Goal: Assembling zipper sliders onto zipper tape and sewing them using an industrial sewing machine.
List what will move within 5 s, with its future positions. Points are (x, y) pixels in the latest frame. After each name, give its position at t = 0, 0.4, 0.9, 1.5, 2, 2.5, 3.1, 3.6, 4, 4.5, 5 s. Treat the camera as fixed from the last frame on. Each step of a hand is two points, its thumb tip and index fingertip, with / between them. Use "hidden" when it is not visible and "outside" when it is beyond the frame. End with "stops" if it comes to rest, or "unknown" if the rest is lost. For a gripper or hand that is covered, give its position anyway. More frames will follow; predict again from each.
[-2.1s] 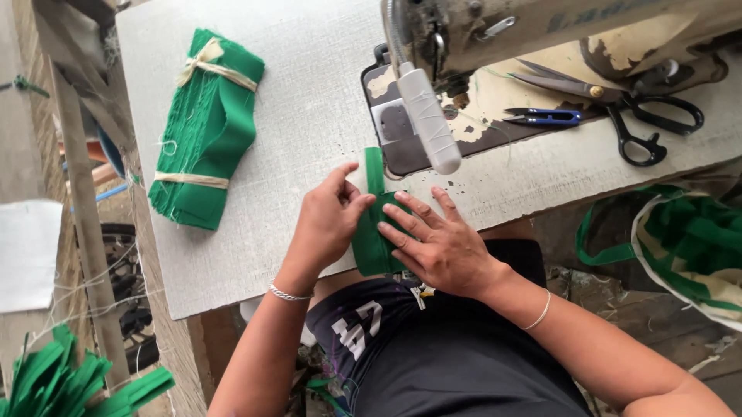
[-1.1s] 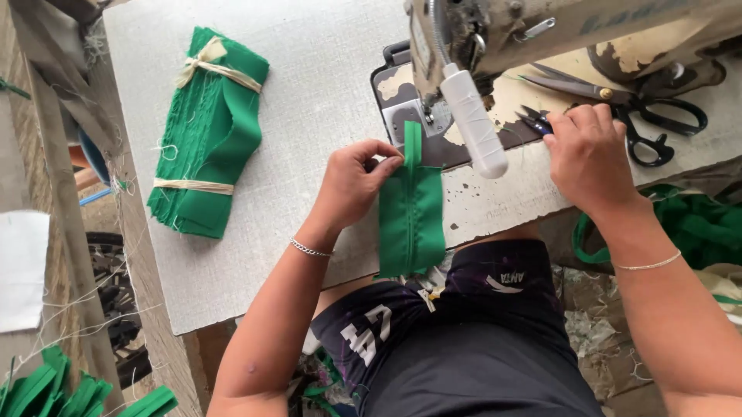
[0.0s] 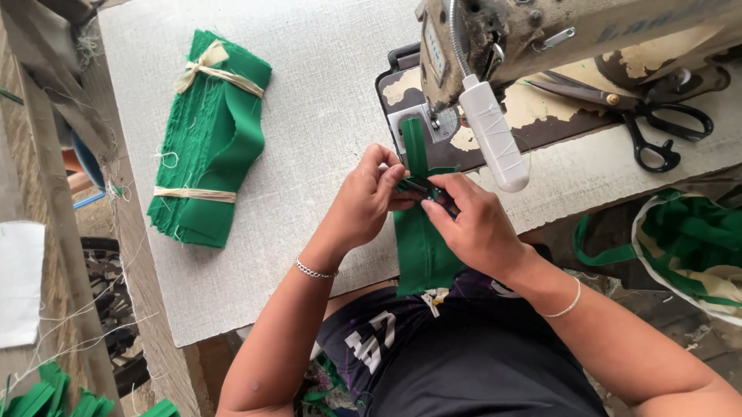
green fabric panel with zipper tape: (420, 225) (421, 225) (424, 224) (410, 229) (441, 231) (443, 236) (440, 224) (435, 230) (442, 218) (404, 269) (399, 188)
blue-handled thread snips: (431, 193) (429, 191) (510, 143) stops
left hand: (395, 166)/(398, 168) (398, 164)/(399, 170) (383, 156)/(389, 162) (416, 193)/(398, 155) (313, 272)/(303, 266) outside outside outside outside (243, 355)/(249, 348) (337, 94)/(331, 85)
right hand: (426, 200)/(430, 182) (425, 194)/(423, 182) (428, 188)/(442, 147) (426, 212)/(433, 165) (429, 181)/(432, 179) (419, 185)/(428, 183) (418, 185)/(424, 174) (420, 193)/(429, 180) (422, 178)/(432, 167) (348, 228)/(341, 236) (338, 87)/(339, 91)

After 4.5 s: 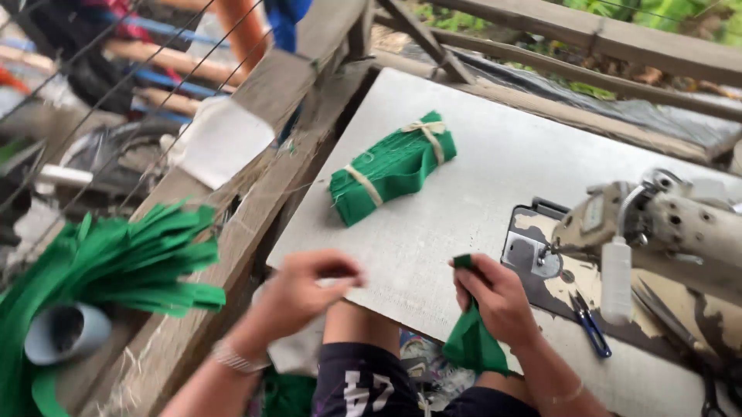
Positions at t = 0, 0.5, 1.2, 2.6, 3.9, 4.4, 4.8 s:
green fabric panel with zipper tape: (475, 330) (498, 281) (513, 283) (520, 288) (516, 289) stops
small metal zipper slider: hidden hidden hidden (503, 200) hidden hidden (492, 190)
left hand: (358, 283)/(363, 283) (503, 195)/(504, 187) (502, 201)/(510, 195) (500, 195)/(503, 197) (507, 196)/(506, 204) (503, 194)/(502, 196) (494, 183)/(485, 182)
right hand: (459, 272)/(449, 273) (508, 192)/(505, 194) (506, 200)/(500, 203) (502, 201)/(500, 208) (507, 202)/(503, 206) (508, 198)/(506, 200) (499, 198)/(493, 203)

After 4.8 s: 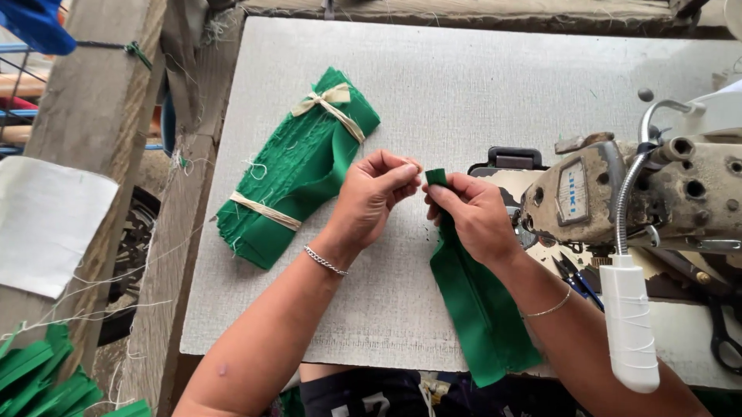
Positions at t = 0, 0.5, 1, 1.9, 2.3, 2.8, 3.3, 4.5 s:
green fabric panel with zipper tape: (478, 295) (477, 299) (476, 301) (460, 302) (455, 302) (458, 295) (453, 302) (465, 295)
left hand: (418, 168)/(407, 169) (423, 172)/(416, 171) (419, 178)/(417, 175) (423, 182)/(418, 183) (421, 181)/(417, 182) (422, 180)/(418, 179) (423, 184)/(417, 188) (425, 181)/(424, 170)
right hand: (430, 185)/(425, 195) (431, 190)/(424, 204) (431, 189)/(421, 192) (435, 187)/(430, 193) (442, 188)/(437, 192) (432, 180)/(426, 187) (449, 185)/(435, 192) (438, 189)/(432, 185)

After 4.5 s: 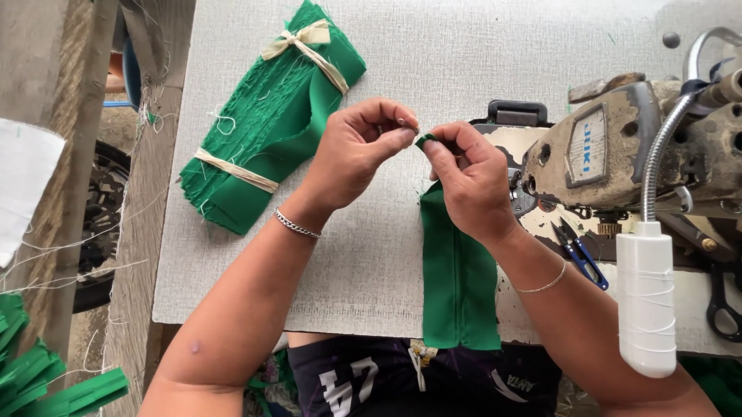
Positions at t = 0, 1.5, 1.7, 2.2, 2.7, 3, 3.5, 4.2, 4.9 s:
small metal zipper slider: (406, 125) (414, 128) (415, 129) (419, 132) (421, 137) (422, 137) (412, 131) (418, 136) (419, 140)
left hand: (418, 134)/(417, 120) (424, 138)/(424, 123) (425, 137)/(420, 121) (423, 138)/(419, 127) (425, 142)/(426, 132) (427, 146)/(429, 137) (412, 137)/(416, 131) (422, 140)/(426, 133) (421, 141)/(427, 135)

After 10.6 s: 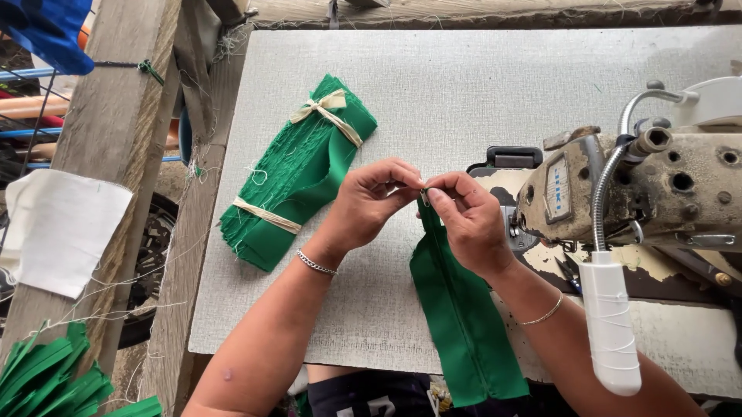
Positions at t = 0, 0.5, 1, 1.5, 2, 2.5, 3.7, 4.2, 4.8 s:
left hand: (420, 194)/(422, 186) (425, 192)/(424, 186) (427, 191)/(431, 185) (423, 193)/(424, 181) (421, 193)/(424, 190) (420, 191)/(422, 181) (412, 195)/(388, 196) (428, 195)/(429, 185) (419, 191)/(422, 194)
right hand: (435, 192)/(429, 189) (436, 192)/(432, 193) (440, 192)/(434, 191) (436, 194)/(434, 195) (436, 191)/(429, 191) (431, 193)/(424, 184) (431, 199)/(424, 197) (422, 185)/(416, 184) (431, 191)/(427, 187)

